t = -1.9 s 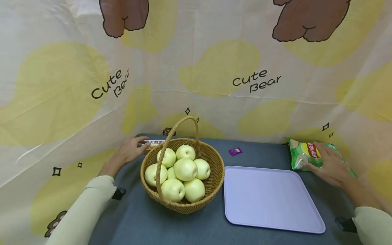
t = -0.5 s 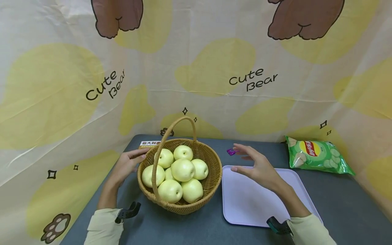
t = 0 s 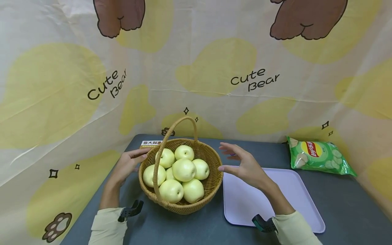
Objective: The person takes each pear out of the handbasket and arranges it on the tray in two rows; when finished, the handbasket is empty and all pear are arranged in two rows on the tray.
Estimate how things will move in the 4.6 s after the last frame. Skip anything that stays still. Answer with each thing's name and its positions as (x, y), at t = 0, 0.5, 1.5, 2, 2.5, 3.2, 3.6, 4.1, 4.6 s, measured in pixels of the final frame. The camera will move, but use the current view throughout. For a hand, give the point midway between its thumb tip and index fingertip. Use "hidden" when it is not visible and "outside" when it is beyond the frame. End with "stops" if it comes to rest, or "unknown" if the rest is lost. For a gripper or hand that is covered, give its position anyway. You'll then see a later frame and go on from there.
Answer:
right hand: (217, 156) (203, 155) (189, 153) (183, 157) (179, 163) (181, 170) stops

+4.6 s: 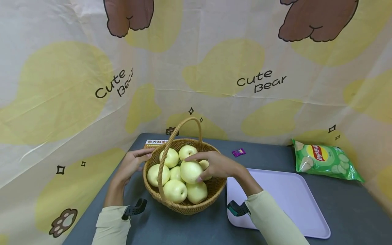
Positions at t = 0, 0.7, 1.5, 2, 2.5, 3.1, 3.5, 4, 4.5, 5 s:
pale yellow pear: (192, 171) (204, 168) (223, 164) (236, 161) (241, 160) (240, 169) (237, 173) (236, 175) stops
right hand: (188, 171) (202, 168) (224, 164) (237, 161) (242, 160) (238, 168) (236, 172) stops

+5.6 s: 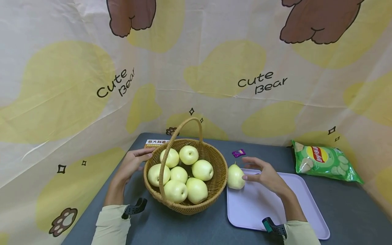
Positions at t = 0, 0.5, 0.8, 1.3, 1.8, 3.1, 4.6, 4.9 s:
right hand: (241, 168) (236, 165) (231, 165) (224, 162) (218, 155) (195, 143) (185, 147) (183, 149)

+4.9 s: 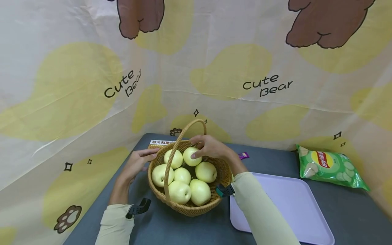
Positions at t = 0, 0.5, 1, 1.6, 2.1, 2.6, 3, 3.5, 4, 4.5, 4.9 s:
pale yellow pear: (192, 157) (192, 156) (192, 157) (192, 155) (196, 152) (208, 153) (220, 156) (233, 160) (247, 166) (257, 172) (260, 176)
right hand: (187, 150) (185, 154) (185, 156) (186, 155) (191, 152) (203, 152) (216, 156) (229, 159) (243, 164) (254, 170) (256, 174)

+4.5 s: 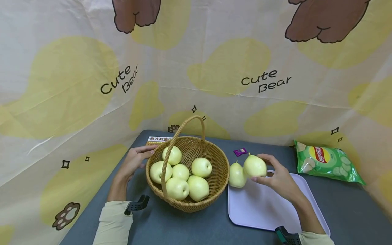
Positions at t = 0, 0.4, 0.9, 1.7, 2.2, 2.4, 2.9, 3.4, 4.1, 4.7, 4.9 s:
pale yellow pear: (255, 168) (258, 172) (257, 177) (261, 179) (262, 179) (259, 178) stops
right hand: (252, 167) (254, 170) (255, 174) (258, 177) (260, 178) (257, 177) (256, 176) (259, 175) (264, 172) (263, 168) (260, 168)

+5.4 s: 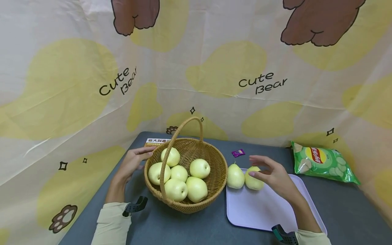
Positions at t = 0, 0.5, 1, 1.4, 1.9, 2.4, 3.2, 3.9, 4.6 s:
right hand: (247, 165) (230, 160) (212, 151) (202, 145) (189, 144) (180, 141) (172, 145) (169, 153) (167, 153)

